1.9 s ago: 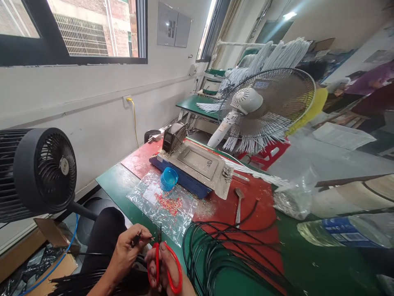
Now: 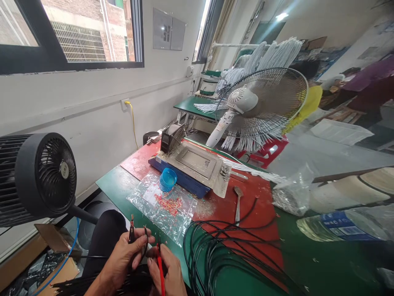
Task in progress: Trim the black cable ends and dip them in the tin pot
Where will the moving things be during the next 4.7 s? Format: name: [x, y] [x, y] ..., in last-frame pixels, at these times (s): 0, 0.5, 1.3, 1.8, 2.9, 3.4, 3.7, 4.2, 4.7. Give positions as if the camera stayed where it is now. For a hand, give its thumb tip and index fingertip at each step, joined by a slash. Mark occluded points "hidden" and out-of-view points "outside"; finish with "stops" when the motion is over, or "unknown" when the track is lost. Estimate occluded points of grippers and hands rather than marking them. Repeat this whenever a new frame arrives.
red-handled scissors: [160, 265] [165, 258] [295, 270] [167, 239] [167, 251] [174, 235] [169, 236] stops
bunch of black cables: [133, 240] [138, 240] [138, 235] [139, 235] [141, 227] [147, 229] stops
left hand: [148, 234]/[151, 235] [154, 239]/[154, 235] [147, 227]/[150, 231] [149, 233]/[152, 242] [155, 222]/[155, 224] [158, 230]/[159, 230] [158, 231]/[159, 235] [158, 230]/[161, 240] [158, 230]/[159, 240]
right hand: [150, 256]/[148, 260] [150, 257]/[147, 258] [274, 248]/[276, 258] [150, 239]/[148, 233] [156, 244]/[170, 257] [164, 221]/[161, 238] [156, 228]/[162, 242] [162, 224]/[159, 243] [159, 226]/[159, 247]

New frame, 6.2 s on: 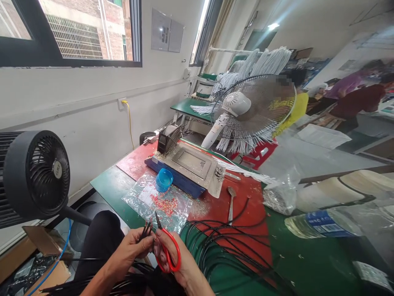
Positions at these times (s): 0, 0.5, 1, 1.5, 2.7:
red-handled scissors: [166, 243] [165, 246] [166, 246] [149, 253] [176, 178]
bunch of black cables: [145, 235] [145, 237] [143, 236] [137, 242] [100, 242]
left hand: [155, 235]/[157, 247] [156, 238]/[157, 247] [155, 236]/[155, 245] [147, 225]/[149, 227] [107, 230]/[112, 227]
right hand: [158, 227]/[155, 255] [159, 229]/[154, 249] [158, 231]/[155, 253] [150, 250]/[144, 242] [169, 174]/[170, 176]

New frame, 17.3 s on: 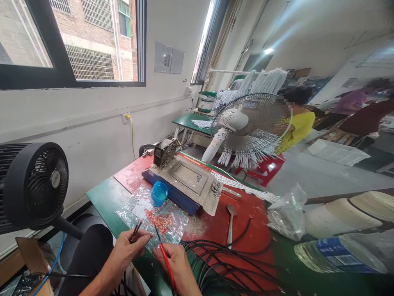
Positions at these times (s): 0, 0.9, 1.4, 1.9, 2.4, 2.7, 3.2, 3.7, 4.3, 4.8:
bunch of black cables: [134, 238] [146, 247] [146, 246] [146, 246] [146, 246] [146, 247] [145, 246] stops
left hand: [152, 234]/[152, 239] [159, 250]/[159, 262] [159, 247]/[159, 260] [159, 249]/[160, 257] [158, 249]/[162, 259] [158, 249]/[159, 259] [159, 246]/[160, 258] [157, 246]/[159, 255] [156, 245]/[157, 251] [155, 248]/[156, 249]
right hand: [152, 246]/[164, 265] [161, 241]/[155, 267] [164, 240]/[155, 264] [162, 241]/[155, 262] [162, 242]/[157, 268] [158, 244]/[157, 272] [159, 245]/[157, 274] [158, 244]/[157, 272] [157, 245]/[156, 271] [158, 242]/[156, 266]

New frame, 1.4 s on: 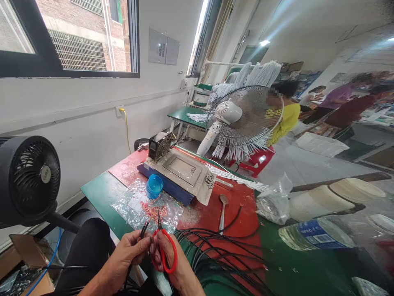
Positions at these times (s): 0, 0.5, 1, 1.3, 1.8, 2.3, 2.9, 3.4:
left hand: [154, 237]/[154, 248] [154, 238]/[155, 246] [153, 238]/[157, 248] [153, 238]/[154, 247] [154, 236]/[155, 247] [152, 235]/[154, 244] [151, 235]/[152, 241] [150, 237]/[152, 239]
right hand: [159, 230]/[150, 252] [157, 231]/[151, 250] [157, 232]/[152, 256] [153, 234]/[152, 260] [154, 234]/[153, 262] [153, 233]/[152, 260] [152, 234]/[151, 259] [153, 232]/[152, 254]

